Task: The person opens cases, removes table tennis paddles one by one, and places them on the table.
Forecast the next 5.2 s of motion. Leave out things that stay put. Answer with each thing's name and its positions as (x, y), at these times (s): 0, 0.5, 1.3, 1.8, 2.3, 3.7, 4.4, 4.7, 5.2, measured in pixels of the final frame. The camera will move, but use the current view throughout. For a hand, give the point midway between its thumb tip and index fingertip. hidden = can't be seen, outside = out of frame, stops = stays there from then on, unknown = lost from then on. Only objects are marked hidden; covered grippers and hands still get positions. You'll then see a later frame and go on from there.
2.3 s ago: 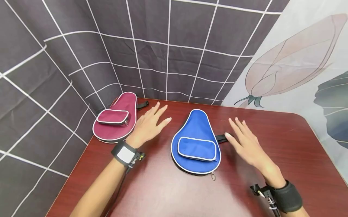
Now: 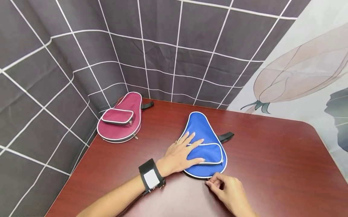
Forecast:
left hand: (205, 150) (207, 140) (204, 134) (199, 132) (195, 131) (190, 135) (187, 138) (187, 142) (188, 143)
right hand: (211, 186) (212, 187) (211, 187) (208, 185) (208, 181) (206, 180) (211, 176) (212, 176) (211, 171)

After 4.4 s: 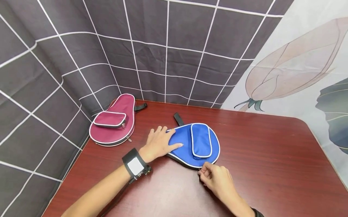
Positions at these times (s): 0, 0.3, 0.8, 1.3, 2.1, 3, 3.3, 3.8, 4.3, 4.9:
left hand: (181, 138) (180, 143) (181, 144) (184, 147) (197, 136) (204, 131) (202, 128) stops
right hand: (204, 176) (206, 176) (205, 171) (200, 171) (204, 171) (204, 173) (204, 177) (205, 186) (190, 187) (183, 178)

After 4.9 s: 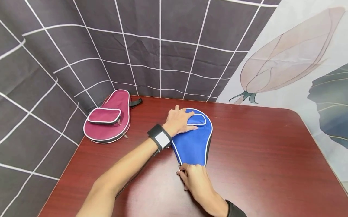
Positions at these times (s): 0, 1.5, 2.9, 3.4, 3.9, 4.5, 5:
blue paddle case: (192, 138) (190, 139) (174, 141) stops
red table tennis paddle: hidden hidden (197, 131) (196, 130) (197, 131) (232, 122) (271, 125)
left hand: (198, 120) (207, 146) (146, 152) (141, 146) stops
right hand: (180, 173) (214, 141) (219, 141) (204, 133) (199, 138) (236, 132) (274, 134)

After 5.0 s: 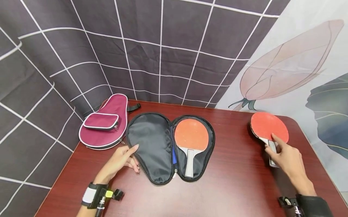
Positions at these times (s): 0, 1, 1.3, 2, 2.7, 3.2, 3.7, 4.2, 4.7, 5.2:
red table tennis paddle: (270, 132) (287, 131) (289, 133) stops
red table tennis paddle: (191, 141) (191, 141) (191, 141) (191, 141) (191, 141) (191, 141) (189, 140) (192, 140) (197, 138) (224, 131)
right hand: (273, 141) (293, 138) (295, 141) (291, 140) (219, 143) (202, 149) (186, 149) (194, 150) (202, 149) (228, 141)

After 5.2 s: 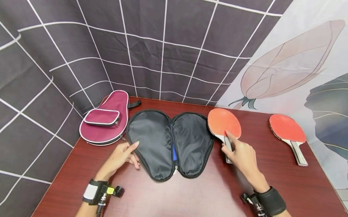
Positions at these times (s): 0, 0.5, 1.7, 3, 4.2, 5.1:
blue paddle case: (171, 145) (171, 144) (171, 144) (171, 144) (188, 142) (192, 143)
red table tennis paddle: (225, 129) (242, 129) (254, 128) stops
left hand: (138, 150) (139, 150) (139, 150) (137, 148) (186, 127) (215, 141)
right hand: (228, 139) (245, 138) (259, 136) (229, 137) (216, 142) (219, 141)

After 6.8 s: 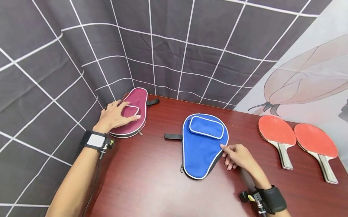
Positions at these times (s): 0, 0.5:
left hand: (135, 109) (132, 118)
right hand: (225, 152) (218, 150)

